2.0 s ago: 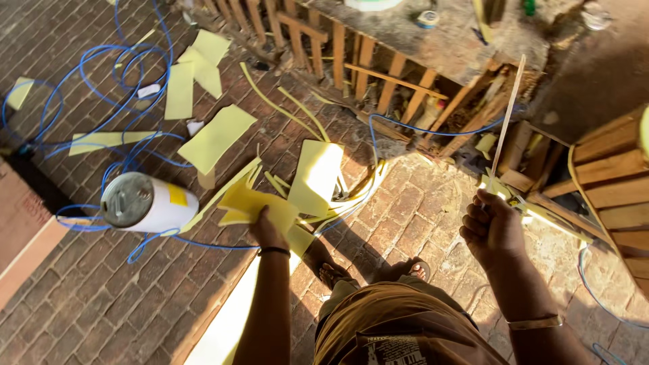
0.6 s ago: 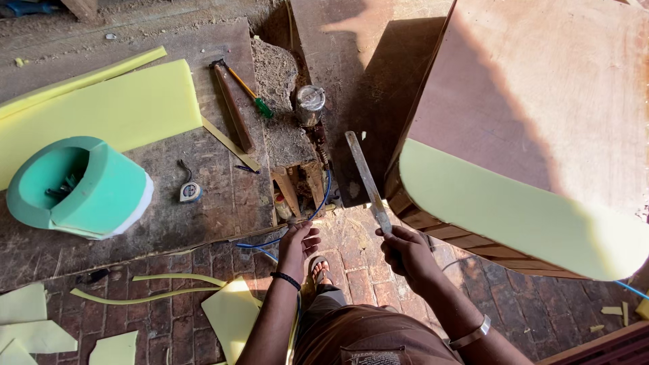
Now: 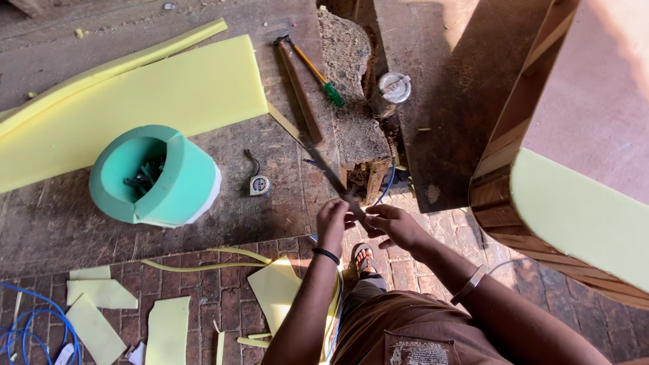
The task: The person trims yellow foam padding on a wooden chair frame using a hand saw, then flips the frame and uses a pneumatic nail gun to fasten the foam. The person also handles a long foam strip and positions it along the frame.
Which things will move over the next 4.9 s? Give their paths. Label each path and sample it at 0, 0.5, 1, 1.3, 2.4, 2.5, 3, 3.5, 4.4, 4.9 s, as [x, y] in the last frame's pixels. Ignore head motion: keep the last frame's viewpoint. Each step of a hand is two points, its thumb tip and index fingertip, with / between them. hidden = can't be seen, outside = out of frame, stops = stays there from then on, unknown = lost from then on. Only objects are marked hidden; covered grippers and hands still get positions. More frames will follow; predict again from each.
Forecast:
long metal saw blade: [337, 182] [270, 172] stops
foam-padded wooden chair frame: [578, 162] [578, 162] outside outside outside outside outside outside outside outside
left hand: [344, 204]/[347, 203] [377, 203]/[377, 199] [460, 230]/[462, 200] [442, 191]/[442, 181] [451, 175]/[444, 171] [451, 175]/[444, 171] [461, 165]/[473, 156] [440, 312]/[464, 294] outside outside
right hand: [372, 218]/[367, 215] [522, 305]/[513, 298] outside outside outside outside outside outside outside outside

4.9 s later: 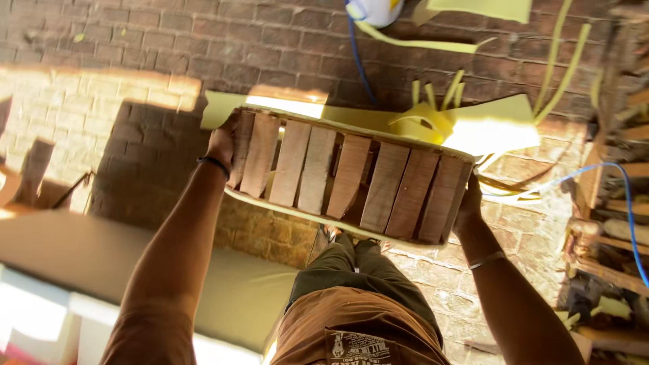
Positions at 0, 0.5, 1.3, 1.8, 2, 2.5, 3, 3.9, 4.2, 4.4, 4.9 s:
foam-padded wooden chair frame: [345, 177] [292, 165] [290, 184] [290, 188] [326, 182] stops
blue air hose: [624, 182] [624, 182] [624, 182] [624, 182] [624, 182] [624, 182] [624, 182] [624, 182] outside outside [520, 290]
left hand: [235, 104]/[244, 104] [204, 127]/[216, 141] [218, 139]/[209, 136] [306, 187]/[294, 168] [368, 201]/[351, 170] [523, 200]/[519, 172] outside [648, 276]/[634, 261] outside outside outside/[641, 267]
right hand: [472, 169]/[440, 166] [389, 142]/[375, 149] [387, 191]/[377, 197] [434, 240]/[423, 239] [491, 249]/[476, 246] outside outside unknown

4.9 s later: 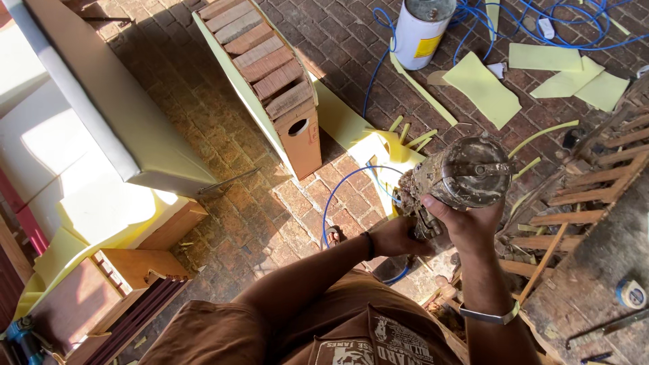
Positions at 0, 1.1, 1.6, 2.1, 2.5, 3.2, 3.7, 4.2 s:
crusty metal spray gun with cup: [454, 182] [389, 65] [423, 52] [422, 50] [413, 32] [387, 41] [379, 63] [387, 68]
blue air hose: [333, 198] [341, 188] [331, 184] [342, 178] [331, 194] [360, 230] [358, 234] [366, 237]
left hand: [430, 255]/[419, 243] [406, 165]/[400, 155] [425, 160]/[414, 151] [427, 169]/[412, 163] [426, 178]/[409, 171] [341, 225]/[335, 220] [336, 223]/[336, 215] [342, 226]/[342, 218]
right hand: [432, 197]/[464, 165] [398, 156]/[392, 113] [395, 128]/[401, 115] [394, 127]/[403, 103] [395, 103]/[393, 92] [383, 105]/[380, 99] [377, 121]/[381, 112] [382, 126]/[385, 118]

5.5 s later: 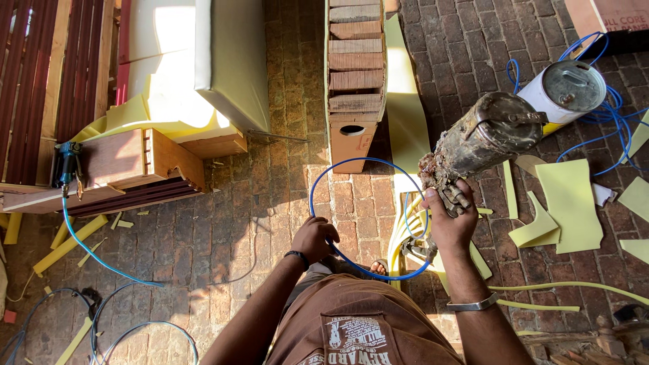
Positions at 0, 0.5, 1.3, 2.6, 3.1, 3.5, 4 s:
crusty metal spray gun with cup: [477, 145] [481, 116] [469, 51] outside outside outside [426, 5]
blue air hose: [355, 265] [375, 258] [358, 210] [400, 139] [401, 114] [405, 124] [374, 172]
left hand: [335, 251]/[335, 241] [348, 239]/[346, 227] [341, 205]/[344, 190] [368, 145]/[362, 136] [367, 132]/[359, 130] [364, 139]/[356, 134] [353, 171]/[349, 158]
right hand: [431, 191]/[438, 187] [442, 171]/[449, 164] [423, 115]/[432, 108] [431, 0]/outside outside outside [417, 61]/[416, 60]

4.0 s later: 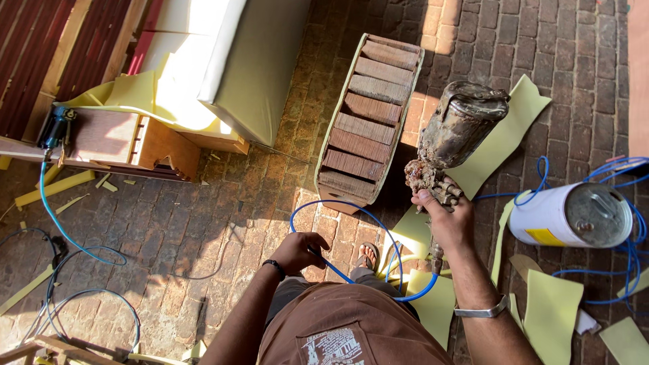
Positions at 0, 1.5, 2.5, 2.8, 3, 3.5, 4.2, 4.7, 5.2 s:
crusty metal spray gun with cup: [454, 137] [379, 261] [383, 276] [376, 275] [379, 276] [373, 277] [387, 260] [399, 241] [412, 203]
blue air hose: [345, 276] [252, 313] [291, 253] [291, 257] [286, 259] [275, 339] [263, 320] [271, 310] [278, 289]
left hand: [323, 268]/[326, 249] [240, 293]/[251, 279] [256, 331]/[304, 328] [283, 335]/[309, 337] [286, 339]/[305, 340] [265, 313]/[283, 309] [248, 272]/[248, 264] [259, 261]/[260, 251] [267, 245]/[268, 234]
right hand: [424, 192]/[424, 188] [332, 291]/[346, 287] [332, 304]/[337, 298] [328, 306]/[335, 302] [329, 304]/[336, 303] [322, 301]/[333, 295] [328, 285]/[335, 284] [341, 276]/[348, 274] [355, 247]/[373, 243]

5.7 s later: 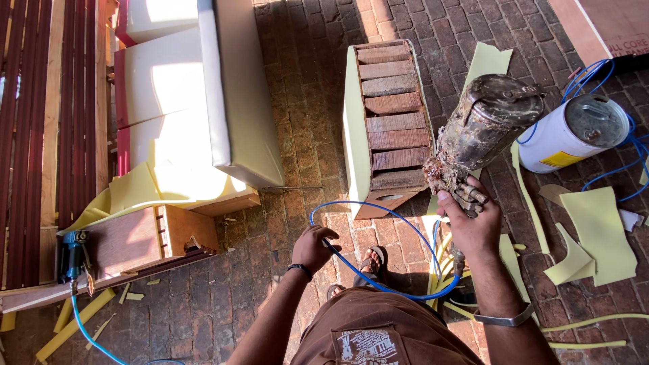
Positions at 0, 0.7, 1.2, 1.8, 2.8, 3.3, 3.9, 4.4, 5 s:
crusty metal spray gun with cup: [480, 132] [473, 98] [469, 81] [462, 43] [443, 101] [435, 177] [535, 260] outside outside
blue air hose: [375, 284] [375, 266] [373, 254] [358, 226] [341, 237] [348, 278] [355, 310] [449, 308] [543, 259]
left hand: [339, 248]/[336, 238] [334, 233]/[329, 223] [330, 220]/[325, 212] [320, 199]/[314, 192] [326, 216]/[323, 204] [337, 256]/[334, 241] [352, 292]/[356, 273] [454, 284]/[466, 269] [544, 235]/[556, 222]
right hand: [442, 196]/[454, 185] [438, 160]/[448, 151] [434, 146]/[447, 132] [421, 108]/[435, 94] [416, 160]/[423, 153] [419, 228]/[427, 216] [480, 303]/[491, 293] [626, 351]/[628, 342] outside

